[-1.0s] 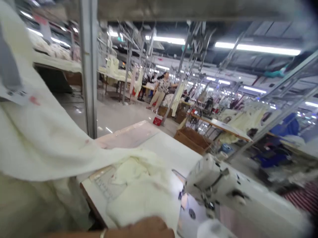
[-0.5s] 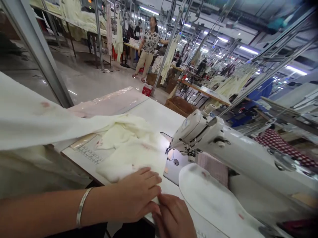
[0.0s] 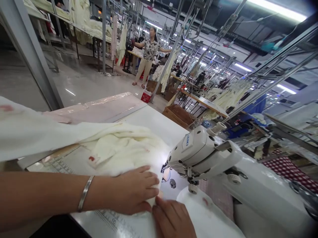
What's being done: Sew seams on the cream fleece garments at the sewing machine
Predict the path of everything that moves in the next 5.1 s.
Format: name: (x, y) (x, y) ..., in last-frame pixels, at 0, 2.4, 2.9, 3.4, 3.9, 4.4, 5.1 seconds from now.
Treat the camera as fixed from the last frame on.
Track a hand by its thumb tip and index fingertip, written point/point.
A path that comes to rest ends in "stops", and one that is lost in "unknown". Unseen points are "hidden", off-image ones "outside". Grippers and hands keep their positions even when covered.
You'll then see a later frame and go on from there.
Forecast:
cream fleece garment with pink prints: (117, 149) (59, 189) (89, 199) (92, 167) (97, 158) (106, 156) (108, 155)
left hand: (151, 209)/(156, 196) (139, 236)/outside (153, 168)/(156, 167) (141, 213)/(146, 196) (151, 214)/(159, 183) (155, 200)/(161, 178) (149, 196)/(155, 193)

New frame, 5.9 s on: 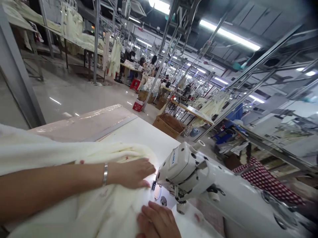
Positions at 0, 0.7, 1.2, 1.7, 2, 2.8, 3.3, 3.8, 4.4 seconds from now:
cream fleece garment with pink prints: (109, 155) (104, 159) (102, 162) (101, 163) (103, 161) (102, 161) (112, 155) (116, 150) (116, 152)
left hand: (150, 183)/(153, 175) (120, 211)/(126, 209) (132, 220)/(128, 215) (131, 221)/(132, 209) (130, 222)/(132, 208) (128, 225)/(134, 207) (145, 200)/(144, 192) (149, 191)/(150, 185) (150, 194)/(150, 189)
right hand: (147, 231)/(143, 214) (150, 232)/(142, 221) (139, 225)/(136, 218) (137, 219)/(132, 216) (138, 220)/(133, 217) (139, 219)/(134, 223) (148, 205)/(145, 205) (164, 202)/(163, 197) (158, 203)/(154, 198)

